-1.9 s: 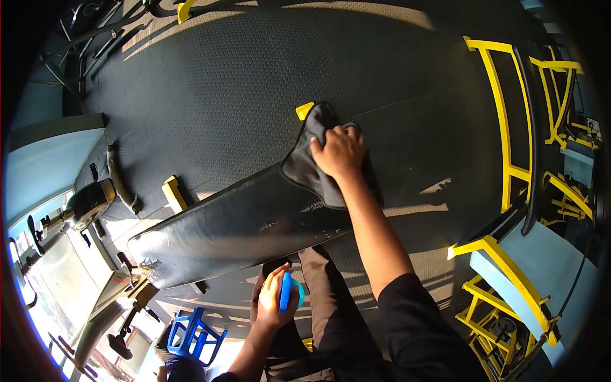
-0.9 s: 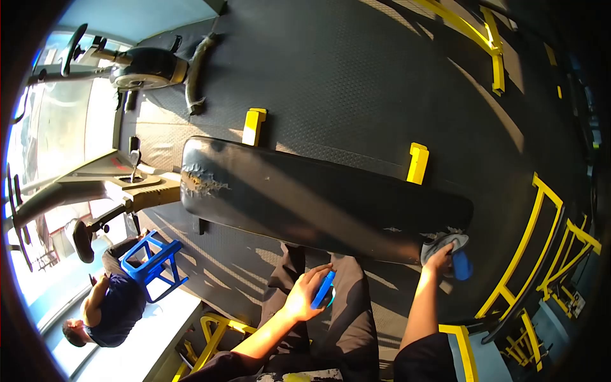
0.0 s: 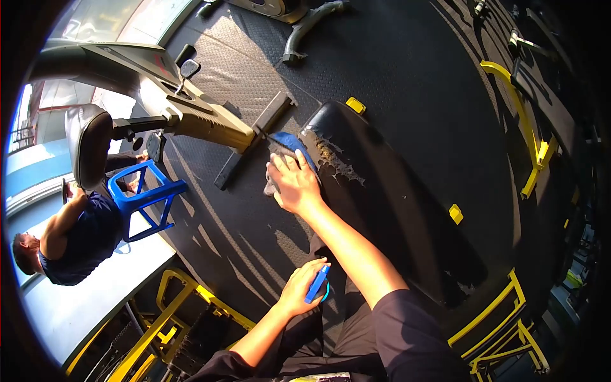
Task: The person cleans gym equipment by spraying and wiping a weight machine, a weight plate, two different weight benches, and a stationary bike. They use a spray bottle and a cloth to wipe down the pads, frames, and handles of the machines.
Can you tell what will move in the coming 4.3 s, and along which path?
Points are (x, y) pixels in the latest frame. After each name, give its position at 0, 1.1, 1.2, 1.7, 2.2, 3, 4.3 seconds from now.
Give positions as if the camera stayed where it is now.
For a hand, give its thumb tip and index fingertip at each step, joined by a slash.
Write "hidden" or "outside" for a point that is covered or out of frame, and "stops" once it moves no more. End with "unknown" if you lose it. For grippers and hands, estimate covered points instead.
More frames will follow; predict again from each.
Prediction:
blue spray bottle: (320, 286) (399, 351) (410, 345) (422, 316) (422, 313) (425, 308) (426, 305)
grey and blue cloth: (288, 160) (412, 320) (412, 317) (419, 282) (460, 274) (435, 258) (436, 247)
left hand: (323, 288)/(327, 264) (401, 352)/(413, 340) (412, 346)/(424, 334) (420, 317)/(429, 312) (419, 314)/(427, 307) (423, 309)/(431, 300) (423, 306)/(432, 299)
right hand: (274, 191)/(273, 165) (419, 327)/(417, 321) (416, 326)/(415, 318) (421, 293)/(422, 290) (452, 280)/(464, 271) (432, 261)/(435, 253) (430, 253)/(431, 245)

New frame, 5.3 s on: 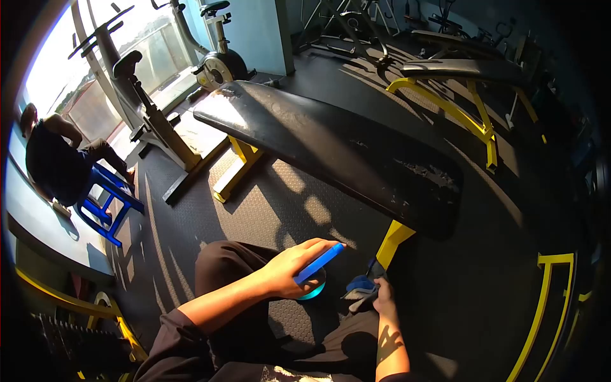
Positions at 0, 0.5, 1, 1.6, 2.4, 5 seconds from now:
blue spray bottle: (312, 275) (270, 257) (253, 249) (254, 253) (241, 274) (206, 184)
grey and blue cloth: (362, 289) (372, 267) (389, 236) (386, 239) (376, 255) (225, 163)
left hand: (318, 279)/(341, 244) (267, 268)/(287, 238) (254, 254)/(264, 239) (253, 258)/(262, 243) (247, 275)/(258, 259) (207, 182)/(208, 178)
right hand: (374, 280)/(371, 274) (363, 277)/(368, 265) (383, 229)/(391, 225) (377, 246)/(386, 230) (380, 262)/(381, 255) (220, 165)/(222, 167)

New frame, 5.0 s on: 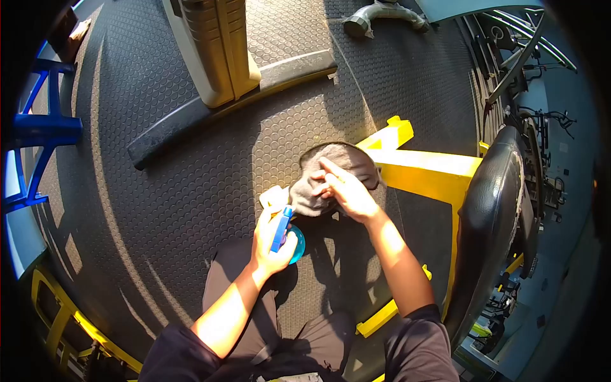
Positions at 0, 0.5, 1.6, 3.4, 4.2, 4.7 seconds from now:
blue spray bottle: (290, 239) (287, 232) (296, 223) (289, 235) (361, 371) outside
grey and blue cloth: (332, 178) (326, 176) (366, 153) (297, 187) (392, 354) (414, 381)
left hand: (293, 236)/(290, 211) (287, 229)/(286, 206) (294, 217)/(293, 191) (297, 232)/(299, 212) (362, 371)/(380, 359) outside
right hand: (323, 182)/(314, 169) (334, 161)/(344, 152) (380, 153)/(386, 146) (309, 194)/(312, 173) (387, 363)/(394, 343) outside/(417, 377)

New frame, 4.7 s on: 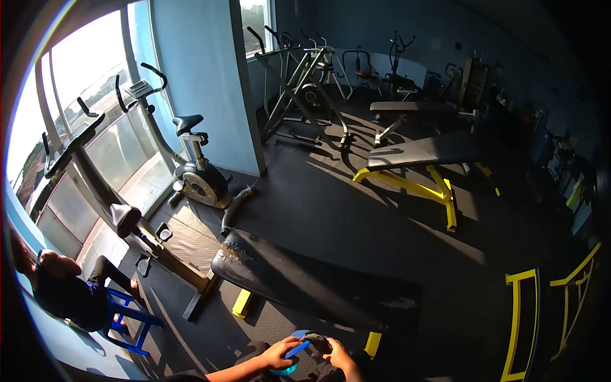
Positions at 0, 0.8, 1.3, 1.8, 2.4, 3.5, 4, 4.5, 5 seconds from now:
blue spray bottle: (289, 359) (472, 363) (508, 310) (516, 211) (472, 135) (300, 121) (222, 115) (183, 126) (173, 130)
grey and blue cloth: (314, 344) (544, 335) (511, 326) (506, 186) (449, 128) (315, 80) (261, 85) (213, 105) (190, 120)
left hand: (294, 363)/(305, 343) (474, 362)/(487, 346) (514, 301)/(511, 295) (519, 212)/(518, 196) (473, 133)/(464, 123) (299, 117)/(290, 119) (222, 112)/(214, 114) (185, 124)/(184, 124) (175, 131)/(171, 127)
right hand: (320, 351)/(323, 342) (553, 326)/(554, 322) (518, 308)/(517, 304) (521, 188)/(520, 183) (449, 125)/(447, 126) (317, 75)/(309, 78) (259, 87)/(255, 87) (211, 108)/(211, 105) (186, 125)/(186, 120)

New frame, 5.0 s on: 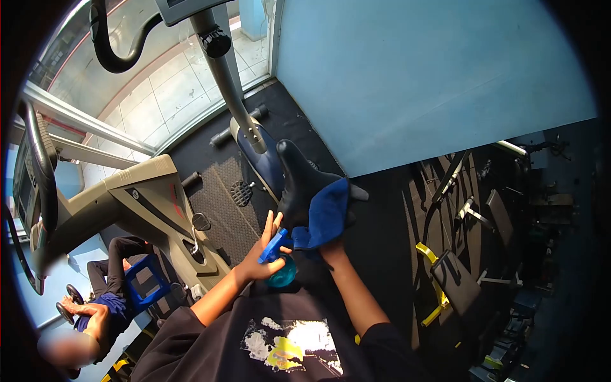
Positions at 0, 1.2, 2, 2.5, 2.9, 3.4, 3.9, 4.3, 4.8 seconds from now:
blue spray bottle: (279, 264) (278, 258) (273, 260) (264, 271) (269, 268) (286, 257) (307, 232) (303, 162) (209, 132)
grey and blue cloth: (325, 216) (291, 166) (289, 172) (313, 194) (331, 190) (291, 183) (331, 140) (354, 103) (328, 54)
left hand: (282, 261)/(270, 211) (281, 260)/(267, 213) (278, 259)/(263, 211) (264, 268)/(258, 228) (271, 267)/(272, 227) (287, 252)/(285, 217) (311, 232)/(301, 171) (309, 163)/(317, 95) (212, 144)/(252, 88)
right hand: (308, 222)/(314, 203) (295, 172)/(301, 147) (272, 167)/(285, 138) (293, 235)/(289, 213) (323, 219)/(335, 194) (287, 159)/(299, 156) (346, 127)/(324, 125) (351, 138)/(331, 111) (312, 53)/(328, 40)

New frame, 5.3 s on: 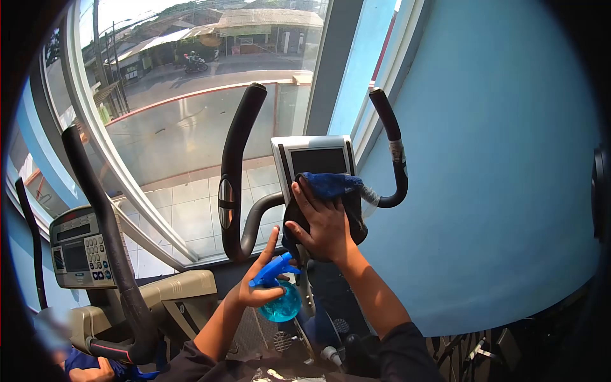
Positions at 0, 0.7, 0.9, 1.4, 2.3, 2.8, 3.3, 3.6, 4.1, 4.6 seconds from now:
blue spray bottle: (278, 291) (277, 282) (274, 280) (277, 290) (280, 286) (285, 289) (300, 306) (343, 338) (367, 380) outside
grey and blue cloth: (327, 205) (316, 181) (303, 182) (328, 207) (327, 179) (328, 221) (341, 253) (383, 312) (375, 328) (312, 354)
left hand: (281, 294)/(273, 231) (277, 283)/(266, 224) (276, 282)/(262, 219) (281, 293)/(270, 232) (280, 287)/(278, 231) (284, 289)/(282, 233) (303, 306)/(307, 256) (347, 341)/(373, 314) (375, 380)/(395, 353) outside/(324, 357)
right hand: (292, 222)/(300, 183) (267, 179)/(268, 149) (274, 148)/(278, 128) (300, 244)/(292, 209) (336, 140)/(343, 136) (351, 207)/(353, 198) (361, 258)/(359, 248) (381, 314)/(382, 297) (373, 331)/(371, 324) (298, 343)/(291, 329)

